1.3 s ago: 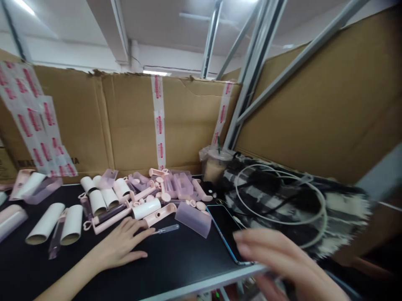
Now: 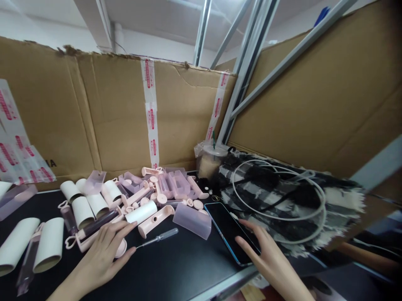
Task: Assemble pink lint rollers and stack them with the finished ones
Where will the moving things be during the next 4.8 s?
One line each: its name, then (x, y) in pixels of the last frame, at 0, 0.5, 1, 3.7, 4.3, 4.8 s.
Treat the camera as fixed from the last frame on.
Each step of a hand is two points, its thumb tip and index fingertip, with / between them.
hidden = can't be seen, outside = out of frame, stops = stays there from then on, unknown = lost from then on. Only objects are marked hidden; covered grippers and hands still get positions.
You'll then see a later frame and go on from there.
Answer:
left hand: (128, 246)/(134, 224) (126, 241)/(130, 223) (121, 240)/(131, 225) (127, 236)/(128, 218) (138, 229)/(141, 210) (106, 207)/(105, 194)
right hand: (238, 236)/(239, 222) (251, 264)/(248, 253) (263, 265)/(263, 249) unknown

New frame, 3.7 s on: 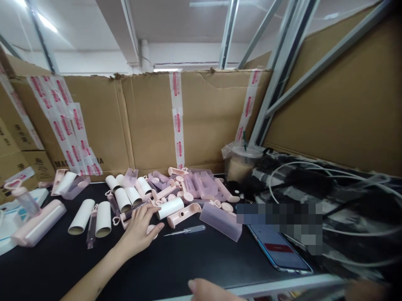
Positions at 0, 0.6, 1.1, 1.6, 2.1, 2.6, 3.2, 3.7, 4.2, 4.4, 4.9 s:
pink roller frame: (184, 215) (184, 215) (184, 215) (184, 215) (184, 215) (184, 215) (184, 215) (178, 219) (180, 183) (175, 198) (178, 206)
purple handle with heart loop: hidden hidden hidden hidden hidden (188, 185) (164, 203) (143, 206) (152, 209) (160, 212) (165, 221)
pink roller frame: (128, 222) (128, 222) (128, 222) (148, 207) (149, 208) (152, 205) hidden hidden hidden hidden (144, 213)
left hand: (159, 224)/(159, 210) (169, 219)/(171, 204) (142, 198)/(140, 188) (144, 213)/(146, 214) (144, 213)/(149, 207) (145, 204)/(152, 197) (152, 196)/(170, 209) (152, 197)/(151, 202) (160, 210)/(159, 201) (163, 216)/(165, 209) (166, 220)/(168, 230)

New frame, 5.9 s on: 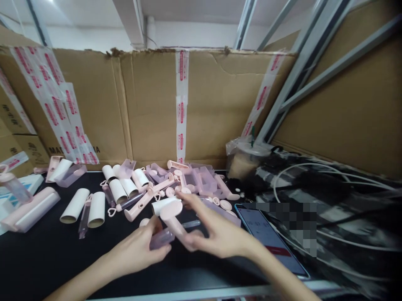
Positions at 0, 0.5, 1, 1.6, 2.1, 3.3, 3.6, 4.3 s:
pink roller frame: (176, 226) (164, 239) (163, 234) stops
white lint roll: (161, 206) (165, 202) (183, 181) (167, 198) (166, 205) (146, 201) stops
purple handle with heart loop: (161, 239) (147, 241) (139, 238) stops
round pink end cap: (144, 223) (144, 224) (143, 225) (146, 194) (145, 202) (127, 201) hidden hidden
round pink end cap: hidden hidden hidden hidden hidden (173, 181) (159, 193) (160, 198)
left hand: (166, 246)/(166, 227) (151, 242)/(149, 238) (135, 228)/(148, 219) (148, 202)/(150, 187) (148, 210)/(154, 190) (139, 189)/(139, 194) stops
right hand: (188, 237)/(178, 195) (173, 209)/(167, 194) (186, 189)/(184, 173) (169, 205)/(169, 190) (170, 211)/(168, 198) (173, 192)/(165, 184) (160, 198)/(167, 195) (158, 208)/(159, 199)

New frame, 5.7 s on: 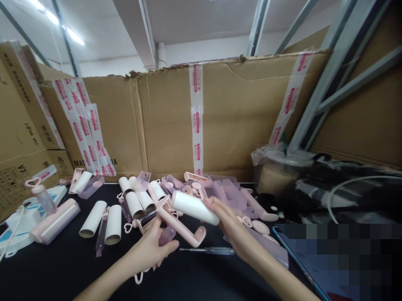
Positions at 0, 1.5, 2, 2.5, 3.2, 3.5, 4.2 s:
pink roller frame: (178, 227) (174, 245) (176, 245) (172, 242) (170, 211) (180, 224) (183, 233)
white lint roll: (195, 208) (173, 226) (175, 227) (172, 226) (180, 203) (191, 219) (196, 230)
translucent purple roller cover: (267, 247) (267, 247) (267, 247) (267, 247) (258, 250) (228, 212) (221, 226)
purple handle with heart loop: (165, 239) (161, 272) (170, 274) (163, 273) (159, 221) (163, 229) (164, 233)
left hand: (177, 240)/(166, 209) (165, 214)/(165, 216) (166, 216)/(165, 220) (166, 219)/(162, 216) (169, 224)/(164, 223) (173, 234)/(167, 228) (175, 239)/(175, 227)
right hand: (206, 199)/(203, 207) (188, 220)/(188, 240) (190, 221)/(198, 236) (188, 229)/(194, 232) (245, 242)/(243, 223) (228, 193)/(221, 184) (211, 204)/(202, 192)

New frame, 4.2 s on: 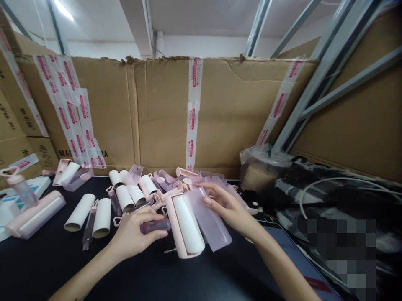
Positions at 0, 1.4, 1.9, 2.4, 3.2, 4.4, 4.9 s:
pink roller frame: (175, 226) hidden hidden (57, 220) stops
white lint roll: (188, 223) hidden hidden (68, 219) stops
translucent purple roller cover: (210, 219) hidden hidden (73, 222) stops
purple handle with heart loop: (155, 226) hidden hidden (53, 197) stops
pink roller frame: hidden (149, 215) (149, 215) (149, 215) (149, 215) (171, 210) (176, 204)
purple handle with heart loop: (177, 200) (177, 200) (177, 200) (177, 200) (166, 210) (160, 214) (157, 213)
right hand: (202, 198)/(194, 186) (202, 195)/(197, 188) (199, 200)/(194, 202) (191, 213)/(185, 215) (167, 221)/(164, 212) (168, 216)/(166, 209) (175, 206)/(169, 201)

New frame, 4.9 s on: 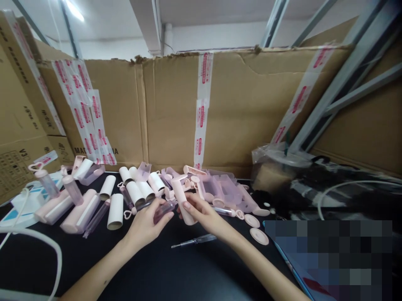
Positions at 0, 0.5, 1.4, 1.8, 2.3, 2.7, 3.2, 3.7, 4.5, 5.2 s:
pink roller frame: (183, 201) (180, 202) (182, 203) (177, 202) (176, 210) (179, 207) (179, 209) (177, 210) (173, 211) (174, 219)
purple handle with heart loop: (165, 209) (166, 214) (167, 212) (162, 213) (165, 220) (163, 230) (163, 231) (166, 219) (165, 226) (165, 227)
left hand: (171, 213)/(168, 207) (171, 218)/(171, 209) (173, 218)/(166, 214) (169, 217)/(166, 207) (172, 223)/(172, 221) (172, 219)/(177, 231) (174, 224)/(177, 234) (164, 220)/(166, 215) (169, 227)/(170, 223) (169, 229)/(170, 220)
right hand: (183, 204)/(176, 199) (182, 211)/(177, 203) (183, 212)/(173, 202) (181, 212)/(175, 196) (179, 219)/(172, 208) (183, 217)/(170, 204) (183, 225)/(174, 208) (177, 221)/(171, 205) (177, 227)/(172, 221) (174, 229)/(168, 210)

